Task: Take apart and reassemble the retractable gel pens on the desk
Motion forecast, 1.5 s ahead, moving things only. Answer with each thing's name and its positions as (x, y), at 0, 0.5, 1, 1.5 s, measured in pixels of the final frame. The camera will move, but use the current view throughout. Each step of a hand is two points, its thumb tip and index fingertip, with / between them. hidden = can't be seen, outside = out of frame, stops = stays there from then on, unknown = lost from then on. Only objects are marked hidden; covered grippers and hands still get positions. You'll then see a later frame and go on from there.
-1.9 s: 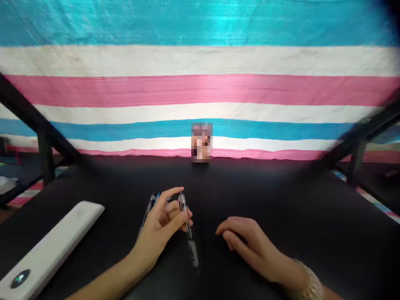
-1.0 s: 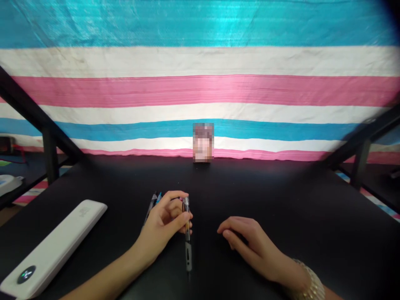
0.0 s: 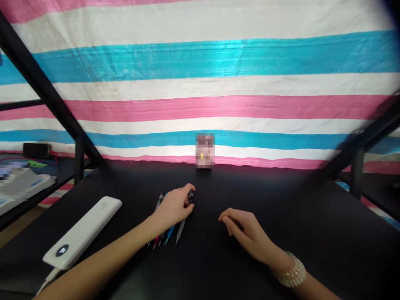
gray gel pen: (184, 220) (183, 222) (192, 222) (212, 231)
gray gel pen: (157, 208) (165, 213) (172, 218) (187, 229)
blue gel pen: hidden hidden (176, 220) (191, 229)
pink gel pen: (157, 239) (169, 229) (180, 221) (196, 230)
gray gel pen: (162, 237) (174, 228) (184, 221) (201, 230)
red gel pen with blue grip: (171, 229) (176, 218) (188, 221) (206, 230)
left hand: (191, 205)/(196, 194) (180, 229)/(187, 204) (187, 255)/(200, 223) (216, 270)/(222, 230)
right hand: (223, 217)/(221, 226) (224, 217)/(221, 225) (227, 206)/(223, 212) (218, 173)/(208, 163)

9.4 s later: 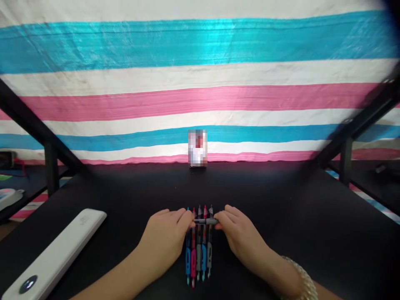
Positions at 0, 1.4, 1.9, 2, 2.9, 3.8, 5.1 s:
gray gel pen: (195, 221) (198, 221) (197, 220) (197, 221) (197, 220) (199, 213) (198, 224)
left hand: (191, 219)/(188, 229) (177, 216)/(186, 216) (176, 217)/(184, 215) (177, 217)/(185, 216) (177, 216)/(183, 214) (173, 208)/(175, 211) (176, 217)/(179, 219)
right hand: (220, 217)/(217, 230) (217, 216)/(220, 219) (219, 211)/(222, 221) (220, 210)/(221, 221) (219, 212)/(219, 215) (235, 204)/(241, 209) (222, 220)/(221, 221)

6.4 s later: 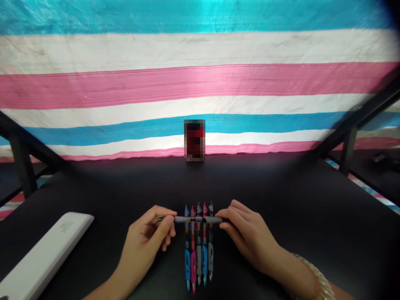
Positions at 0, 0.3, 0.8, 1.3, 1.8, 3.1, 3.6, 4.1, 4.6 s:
gray gel pen: (194, 219) (193, 219) (193, 219) (195, 221) (186, 226) (138, 257) (116, 255) (116, 242) (126, 231)
left hand: (172, 215)/(175, 219) (172, 215)/(175, 219) (172, 213)/(175, 218) (174, 215)/(177, 219) (172, 212)/(172, 205) (164, 206)/(160, 196) (160, 201)/(156, 192) (147, 207)/(147, 198) (171, 228)/(181, 226)
right hand: (221, 221)/(217, 219) (222, 220)/(219, 221) (221, 221)/(216, 216) (223, 221)/(221, 226) (212, 241)/(224, 249) (219, 234)/(212, 237) (220, 236)/(212, 237) (219, 237)/(211, 238) (221, 227)/(213, 229)

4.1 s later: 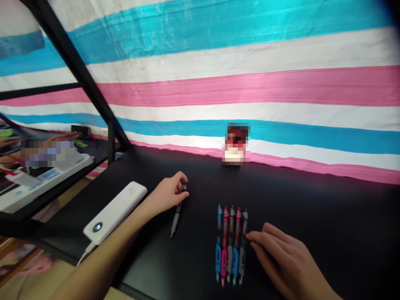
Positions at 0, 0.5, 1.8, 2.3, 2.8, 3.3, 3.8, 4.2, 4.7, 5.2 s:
gray gel pen: (178, 210) (191, 203) stops
blue gel pen: (219, 242) (218, 240) (227, 236) (225, 240) (229, 218) (229, 217) stops
left hand: (187, 193)/(187, 186) (205, 218)/(215, 220) (221, 234)/(228, 230) (222, 237)/(225, 252) (213, 215)/(218, 212) (215, 213)/(216, 214) (213, 211)/(214, 211) (212, 210)/(213, 210) stops
right hand: (257, 243)/(247, 241) (260, 234)/(250, 233) (246, 241)/(247, 250) (249, 246)/(248, 255) (258, 226)/(254, 232) (262, 221)/(263, 243) (261, 221)/(263, 237) (264, 216)/(264, 239) (263, 217)/(262, 233) (263, 225)/(264, 227)

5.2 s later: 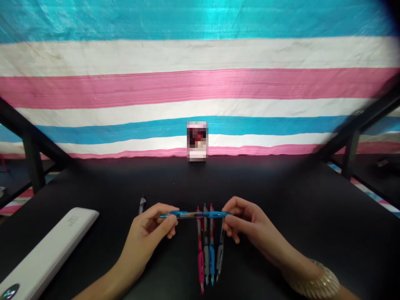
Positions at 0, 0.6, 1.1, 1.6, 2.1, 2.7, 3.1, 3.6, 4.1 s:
blue gel pen: (195, 215) (198, 207) (199, 207) (200, 212) (198, 219) (198, 222) (195, 220) (194, 218) (194, 221)
left hand: (175, 214)/(177, 214) (169, 208)/(171, 209) (168, 210)/(169, 210) (170, 211)/(173, 212) (179, 221)/(179, 223) (177, 218)/(177, 223) stops
right hand: (222, 216)/(225, 217) (245, 208)/(250, 207) (248, 208)/(252, 207) (245, 210)/(250, 210) (228, 215)/(226, 216) (228, 221)/(223, 223) (223, 225)/(220, 223) (224, 222)/(220, 218) (223, 222)/(222, 228)

